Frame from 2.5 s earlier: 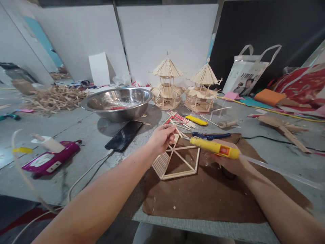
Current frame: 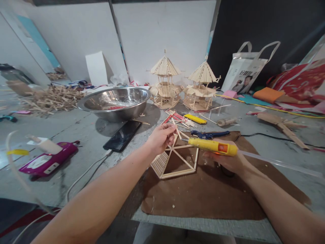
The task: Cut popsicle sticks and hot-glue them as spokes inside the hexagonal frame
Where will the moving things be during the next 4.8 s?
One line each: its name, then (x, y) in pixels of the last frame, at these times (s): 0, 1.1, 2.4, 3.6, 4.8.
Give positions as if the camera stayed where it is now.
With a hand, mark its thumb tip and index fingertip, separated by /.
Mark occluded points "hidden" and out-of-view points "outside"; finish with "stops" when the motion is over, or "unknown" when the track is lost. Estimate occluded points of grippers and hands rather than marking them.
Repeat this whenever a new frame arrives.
yellow hot glue gun: (215, 146) (223, 136) (226, 132) (203, 156) (200, 157)
short wooden stick: (177, 129) (185, 138) (183, 142) (181, 152) (180, 155)
left hand: (179, 127)/(175, 130) (185, 139)/(184, 142) (185, 142)/(183, 144) (184, 153)/(182, 153) (182, 157)/(182, 156)
right hand: (205, 156)/(211, 155) (210, 144)/(215, 144) (215, 140)/(219, 143) (202, 163)/(206, 167) (199, 165)/(204, 168)

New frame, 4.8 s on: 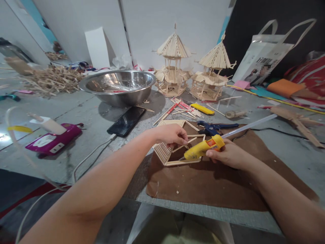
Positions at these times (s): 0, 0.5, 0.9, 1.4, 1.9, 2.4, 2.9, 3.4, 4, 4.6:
yellow hot glue gun: (205, 147) (213, 144) (221, 138) (226, 132) stops
short wooden stick: (185, 144) (184, 149) (183, 154) (182, 157) stops
left hand: (187, 146)/(186, 145) (185, 150)/(184, 151) (184, 156)/(183, 155) (184, 158)/(184, 159) (184, 160)/(183, 160) stops
right hand: (205, 155)/(209, 158) (213, 151)/(216, 155) (221, 142)/(226, 151) (226, 135)/(227, 148) (225, 136)/(224, 149) stops

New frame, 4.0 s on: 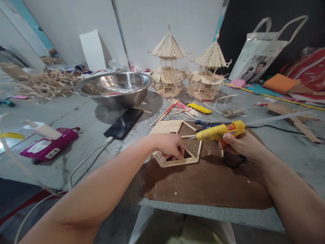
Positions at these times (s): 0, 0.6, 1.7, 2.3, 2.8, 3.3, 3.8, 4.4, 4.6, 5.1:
yellow hot glue gun: (221, 131) (221, 132) (259, 115) (244, 119) (241, 115) (247, 119) stops
left hand: (182, 161)/(180, 162) (181, 161)/(180, 162) (189, 140)/(185, 144) (179, 129)/(177, 133) (172, 122)/(172, 121) (173, 126)/(169, 127) (172, 125)/(168, 125) (172, 125)/(167, 125) (171, 124)/(167, 124) (181, 124)/(178, 130)
right hand: (220, 135)/(222, 147) (220, 135)/(223, 147) (246, 121)/(249, 121) (241, 121)/(248, 130) (236, 122)/(234, 119) (211, 126)/(209, 127) (189, 111)/(189, 111) (187, 113)/(188, 113) (185, 116)/(187, 115) (193, 132)/(193, 133)

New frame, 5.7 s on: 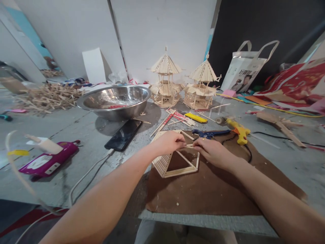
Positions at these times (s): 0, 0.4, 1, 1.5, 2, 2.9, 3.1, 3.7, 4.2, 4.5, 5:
thin wooden stick: (189, 146) (177, 122) (174, 124) hidden hidden hidden hidden hidden hidden hidden hidden
long wooden stick: hidden hidden hidden (195, 102) (198, 112) (189, 157) (186, 162) (184, 167) stops
left hand: (184, 145)/(184, 149) (172, 129)/(170, 133) (167, 127)/(166, 129) (170, 124)/(169, 127) (170, 128)/(171, 129) (186, 160)/(187, 160) (185, 165)/(187, 164) (184, 168)/(184, 168) stops
right hand: (195, 147)/(194, 149) (198, 126)/(196, 127) (182, 121)/(182, 122) (199, 110)/(196, 109) (197, 114)/(197, 116) (197, 156)/(196, 158) (200, 160)/(199, 163) (198, 163)/(196, 165) (198, 164)/(197, 167) (197, 163)/(196, 168) (196, 165)/(194, 168)

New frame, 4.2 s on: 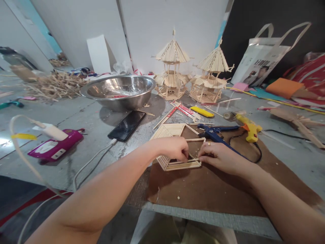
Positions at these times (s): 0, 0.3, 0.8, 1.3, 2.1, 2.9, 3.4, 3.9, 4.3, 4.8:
blue-handled cutter: (213, 132) (213, 132) (213, 132) (213, 132) (213, 132) (213, 132) (213, 132) (214, 131) (215, 129) (240, 108)
long wooden stick: (186, 161) (186, 161) (186, 161) (186, 161) (192, 155) (198, 138) (193, 126) (191, 123) (189, 116) (187, 107)
left hand: (186, 162)/(185, 163) (185, 163)/(186, 163) (185, 163)/(185, 163) (184, 163)/(184, 163) (193, 156)/(184, 156) (193, 144)/(189, 148) (189, 128)/(181, 135) (188, 124)/(181, 132) (185, 119)/(182, 127) (184, 114)/(182, 120)
right hand: (201, 159)/(199, 162) (201, 158)/(199, 162) (199, 160)/(196, 163) (199, 160)/(196, 163) (201, 154)/(199, 157) (203, 146)/(201, 148) (227, 133)/(221, 133) (217, 138)/(222, 138) (218, 137)/(223, 139) (229, 129)/(231, 129)

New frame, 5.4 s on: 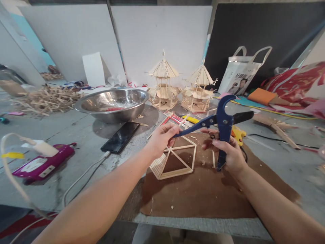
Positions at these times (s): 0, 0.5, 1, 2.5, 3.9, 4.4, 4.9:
blue-handled cutter: (223, 122) (229, 130) (212, 127) (194, 141) stops
long wooden stick: (182, 122) (186, 126) (183, 124) (191, 132) (191, 132) (192, 132) (194, 134)
left hand: (179, 126)/(178, 132) (184, 131)/(183, 138) (180, 129)/(176, 138) (188, 138)/(185, 143) (186, 138)/(185, 142) (189, 138)/(190, 143) (190, 139)/(188, 147)
right hand: (215, 142)/(209, 133) (212, 156)/(203, 143) (206, 143)/(208, 134) (203, 156)/(197, 141) (203, 154)/(200, 148) (203, 154)/(198, 141) (202, 154)/(198, 139)

